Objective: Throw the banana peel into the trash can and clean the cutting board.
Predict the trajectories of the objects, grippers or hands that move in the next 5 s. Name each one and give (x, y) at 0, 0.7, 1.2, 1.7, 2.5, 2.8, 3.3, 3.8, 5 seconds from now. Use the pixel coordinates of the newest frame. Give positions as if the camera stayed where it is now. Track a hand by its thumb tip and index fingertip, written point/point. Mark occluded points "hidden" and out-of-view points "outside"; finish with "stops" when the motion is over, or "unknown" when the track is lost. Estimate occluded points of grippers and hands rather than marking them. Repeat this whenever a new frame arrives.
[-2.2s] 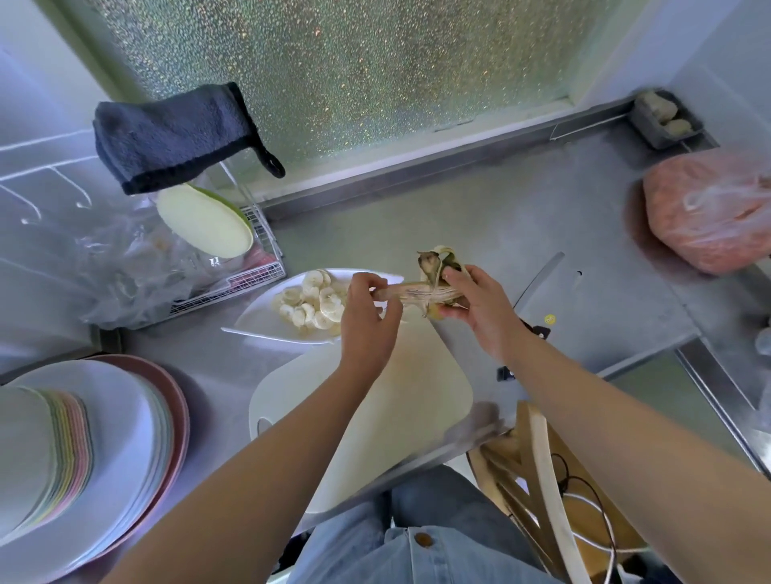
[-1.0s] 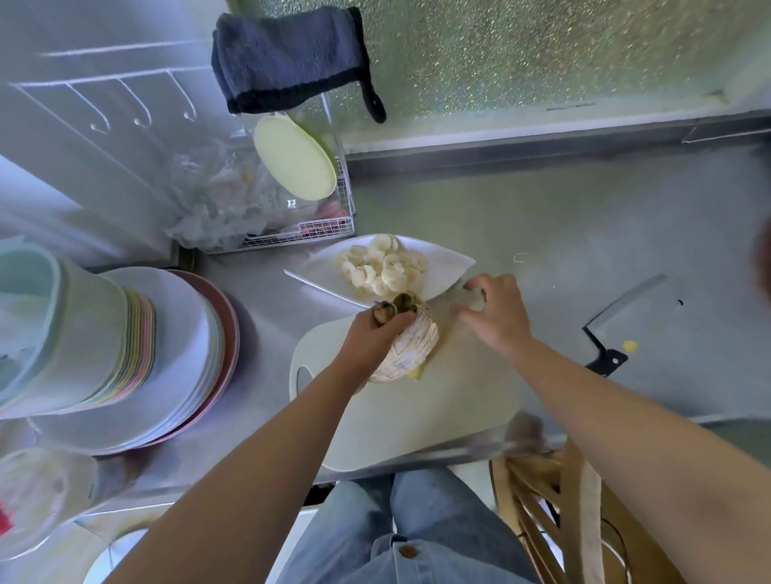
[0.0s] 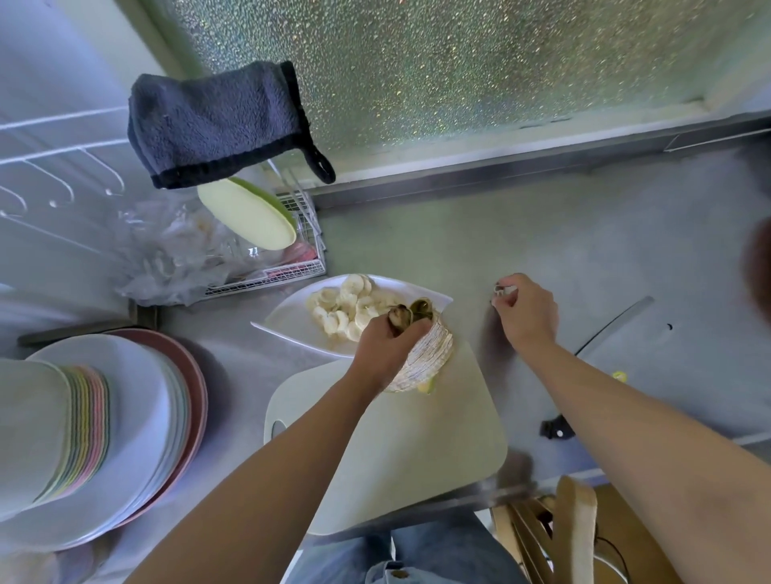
banana peel: (420, 348) (438, 348) (425, 356) (367, 388) (255, 538) (283, 537) (308, 507) stops
small banana string scrap: (500, 293) (549, 339) (512, 336) hidden hidden hidden hidden hidden hidden
left hand: (431, 322)/(415, 341) (458, 329)/(439, 346) (441, 342)/(427, 361) (355, 402)/(356, 411) outside outside (241, 581)/(241, 568) (230, 583)/(236, 569) outside
right hand: (500, 295)/(498, 289) (551, 318)/(554, 316) (509, 315)/(509, 316) (409, 384)/(412, 385) outside outside (273, 543)/(268, 543) (262, 541)/(262, 532) (244, 561)/(244, 567)

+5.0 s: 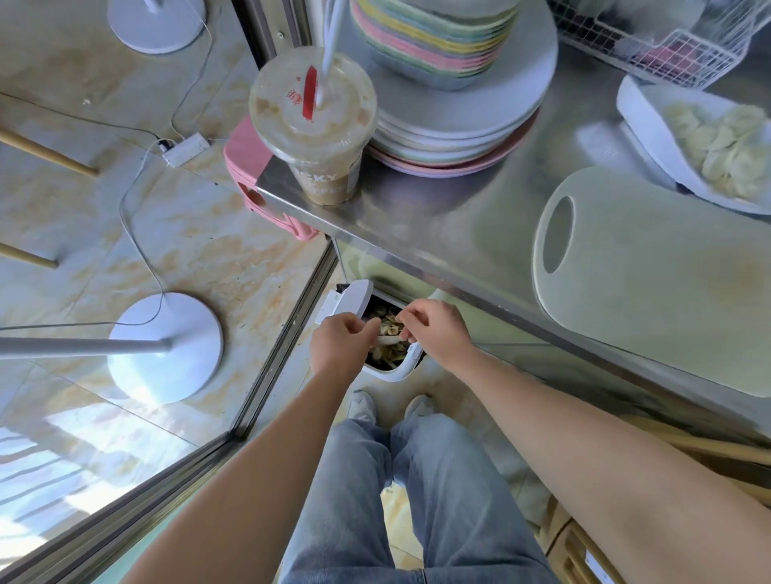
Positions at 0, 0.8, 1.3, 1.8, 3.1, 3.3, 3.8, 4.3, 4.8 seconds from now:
pale plastic cutting board: (669, 277) (669, 277) (669, 277) (669, 277) (669, 277) (661, 279) (640, 304) (629, 310) (631, 313)
dark gray cloth: outside outside outside outside outside outside (729, 243) (680, 249) (717, 310)
left hand: (374, 321)/(371, 337) (586, 280)/(586, 248) (665, 136)/(663, 152) outside (591, 250)/(594, 201) (586, 261)/(588, 195) (561, 280)/(573, 211) (548, 312)/(565, 220) (533, 320)/(564, 220)
right hand: (405, 313)/(398, 320) (642, 308)/(635, 288) outside outside outside outside (731, 275)/(731, 248) (685, 286)/(681, 253) (694, 351)/(718, 315)

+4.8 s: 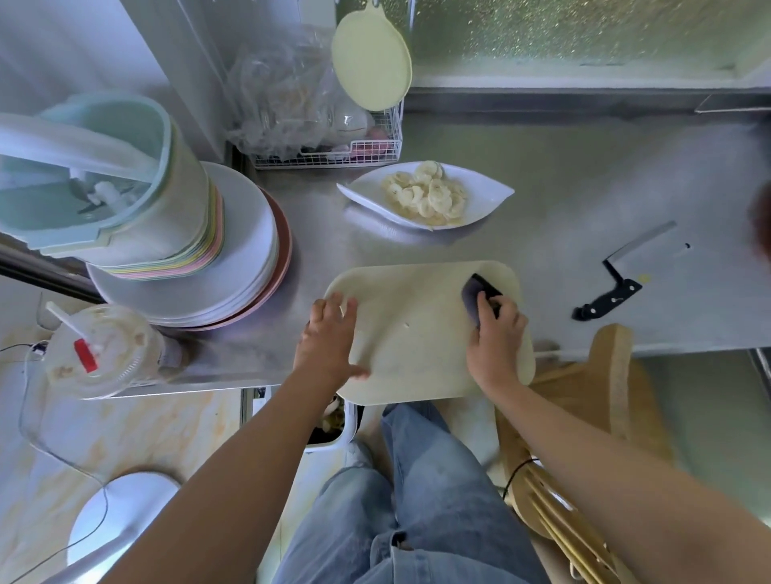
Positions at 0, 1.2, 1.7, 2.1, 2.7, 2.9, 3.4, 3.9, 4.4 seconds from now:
pale plastic cutting board: (428, 331) (387, 346) (337, 395) (309, 427) (296, 449) (279, 443) (256, 455) (238, 455) (210, 456)
dark gray cloth: (481, 297) (417, 323) (345, 354) (310, 370) (295, 361) (283, 410) (267, 373) (264, 390) (267, 405)
left hand: (368, 373)/(351, 293) (307, 386)/(318, 390) (240, 444)/(251, 435) (228, 461)/(210, 453) (193, 451)/(203, 448) (172, 463)/(173, 447) (131, 464)/(153, 475) (106, 482)/(132, 481) (81, 492)/(108, 497)
right hand: (483, 331)/(485, 299) (429, 345)/(419, 313) (376, 376)/(342, 358) (340, 392)/(307, 371) (322, 395)/(292, 362) (314, 430)/(271, 416) (299, 404)/(257, 386) (301, 415)/(252, 407) (297, 435)/(256, 428)

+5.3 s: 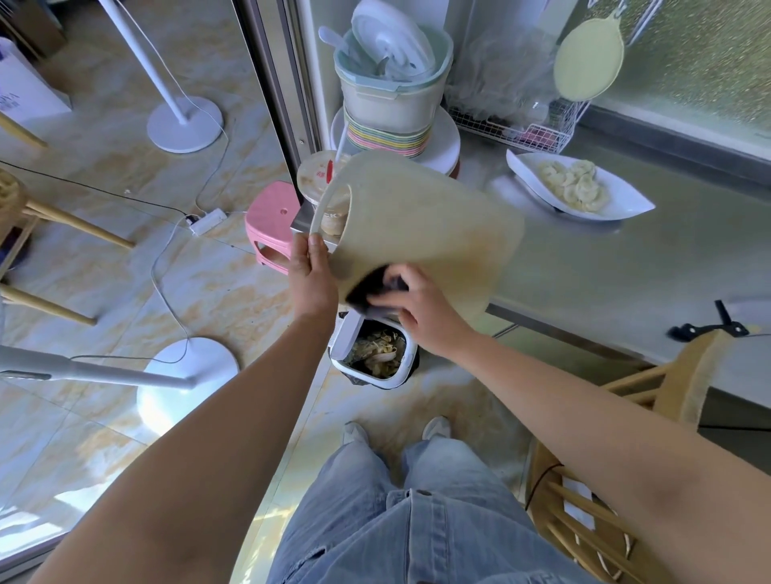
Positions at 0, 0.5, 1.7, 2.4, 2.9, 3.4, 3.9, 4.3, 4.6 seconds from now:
pale plastic cutting board: (414, 238) (415, 236) (424, 281) (397, 230) (388, 229) (466, 247) (513, 258) (518, 261) (535, 270)
dark gray cloth: (373, 290) (418, 317) (407, 191) (468, 302) (481, 300) (600, 298) (632, 277) (626, 268) (641, 253)
left hand: (316, 237)/(325, 255) (313, 240)/(324, 259) (329, 251)/(337, 270) (295, 242)/(309, 259) (280, 248)/(297, 265) (358, 243)/(366, 253) (429, 232)/(435, 247) (441, 233)/(440, 250) (473, 257)/(448, 248)
right hand: (401, 301)/(373, 296) (443, 327)/(416, 324) (429, 224)/(412, 188) (489, 304)/(471, 300) (494, 314)/(479, 298) (619, 299)/(613, 290) (654, 279)/(641, 266) (631, 255)/(654, 246) (648, 262)/(645, 244)

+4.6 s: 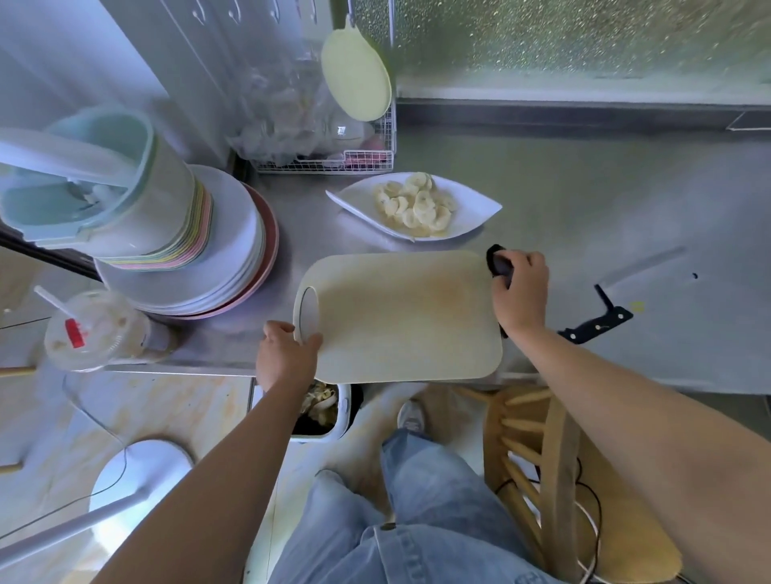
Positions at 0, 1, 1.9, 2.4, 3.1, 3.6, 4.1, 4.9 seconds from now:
dark gray cloth: (499, 267) (418, 289) (402, 313) (322, 406) (312, 406) (266, 428) (304, 386) (440, 289)
left hand: (318, 335)/(291, 331) (342, 375)/(310, 322) (313, 356)/(308, 326) (271, 362)/(297, 330) (205, 409)/(220, 375) (199, 393)/(226, 409) (284, 371)/(294, 353) (438, 259)/(438, 272)
right hand: (507, 277)/(500, 255) (417, 299)/(410, 276) (411, 333)/(399, 310) (342, 408)/(315, 402) (314, 399)/(311, 393) (264, 424)/(253, 408) (312, 355)/(310, 357) (440, 283)/(438, 273)

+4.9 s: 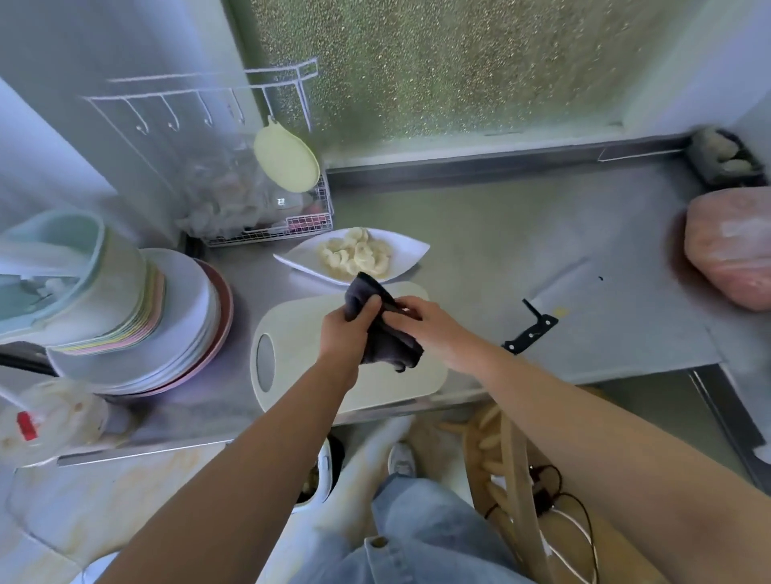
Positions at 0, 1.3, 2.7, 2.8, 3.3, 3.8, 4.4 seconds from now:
dark gray cloth: (382, 323) (378, 262) (353, 282) (361, 293) (323, 339) (213, 489) (187, 536)
black-handled cleaver: (553, 308) (425, 266) (493, 285) (498, 291) (483, 302) (462, 321) (462, 321)
left hand: (375, 297)/(377, 308) (367, 243)/(390, 240) (330, 259)/(333, 278) (339, 268)/(343, 286) (294, 316)/(303, 328) (181, 461)/(204, 465) (160, 504)/(172, 518)
right hand: (380, 317)/(379, 309) (463, 310)/(448, 280) (495, 304)/(493, 301) (495, 315)/(496, 312) (472, 320)/(491, 322) (198, 475)/(183, 436) (210, 498)/(218, 466)

